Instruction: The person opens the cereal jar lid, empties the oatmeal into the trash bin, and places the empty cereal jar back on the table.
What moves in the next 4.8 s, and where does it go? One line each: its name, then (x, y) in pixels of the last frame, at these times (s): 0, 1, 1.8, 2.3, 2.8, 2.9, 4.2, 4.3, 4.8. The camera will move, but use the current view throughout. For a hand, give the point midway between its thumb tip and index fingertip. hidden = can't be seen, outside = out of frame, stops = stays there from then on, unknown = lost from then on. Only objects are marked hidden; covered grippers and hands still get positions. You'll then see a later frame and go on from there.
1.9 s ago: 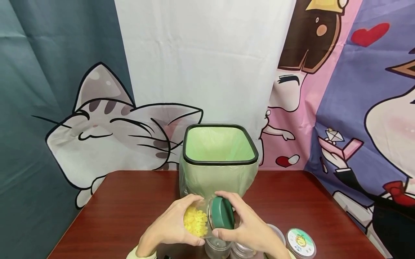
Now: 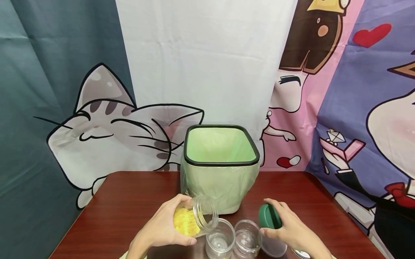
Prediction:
clear cereal jar: (194, 218) (184, 216) (188, 207) (190, 205) (191, 204) (191, 203) (193, 197) stops
green jar lid: (270, 219) (319, 227) hidden hidden (337, 247) stops
left hand: (193, 222) (185, 221) (190, 211) (192, 209) (192, 208) (192, 208) (194, 199) (194, 198) (194, 195)
right hand: (261, 217) (317, 221) unknown

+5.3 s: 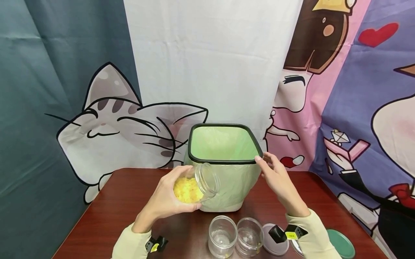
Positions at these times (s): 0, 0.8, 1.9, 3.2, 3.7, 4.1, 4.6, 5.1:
clear cereal jar: (195, 186) (192, 178) (196, 167) (196, 144) (196, 136) (197, 136) (197, 135) (196, 132)
left hand: (197, 188) (193, 181) (197, 169) (198, 146) (196, 138) (197, 135) stops

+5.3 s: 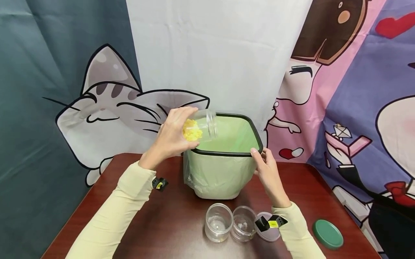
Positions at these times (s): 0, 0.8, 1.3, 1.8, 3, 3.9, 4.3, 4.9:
clear cereal jar: (198, 126) (204, 126) (204, 126) (207, 125) (208, 125) (207, 125) (207, 126) (203, 127)
left hand: (197, 126) (199, 125) (199, 124) (201, 121) (206, 118) (207, 121) (206, 122) (200, 125)

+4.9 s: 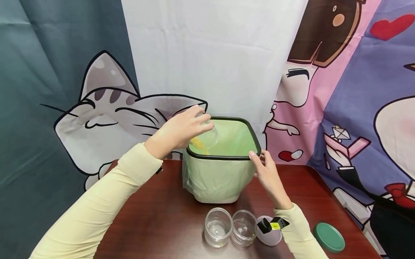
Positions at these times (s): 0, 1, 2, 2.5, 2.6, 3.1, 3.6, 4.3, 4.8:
clear cereal jar: (200, 130) (201, 129) (202, 132) (203, 122) (209, 126) (201, 120) (191, 119) (184, 118) (177, 145)
left hand: (197, 128) (204, 123) (207, 123) (210, 122) (212, 122) (202, 117) (187, 117) (185, 122) (179, 148)

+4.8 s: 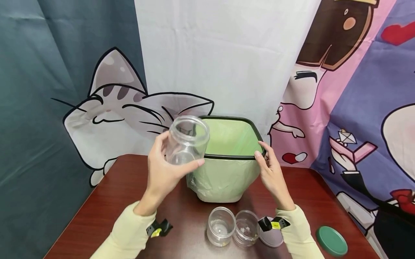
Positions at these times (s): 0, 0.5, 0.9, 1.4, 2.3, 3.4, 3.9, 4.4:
clear cereal jar: (186, 143) (176, 182) (178, 194) (177, 198) (184, 202) (186, 211) (185, 215) (184, 217)
left hand: (187, 146) (177, 181) (179, 195) (178, 199) (185, 203) (187, 214) (186, 218) (185, 220)

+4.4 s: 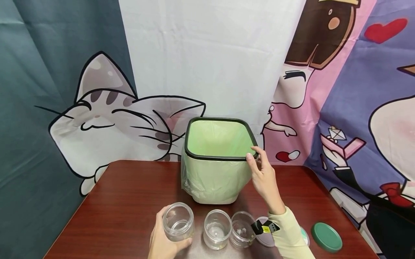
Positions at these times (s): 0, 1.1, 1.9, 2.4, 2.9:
right hand: (250, 152) (270, 174) (309, 203) unknown

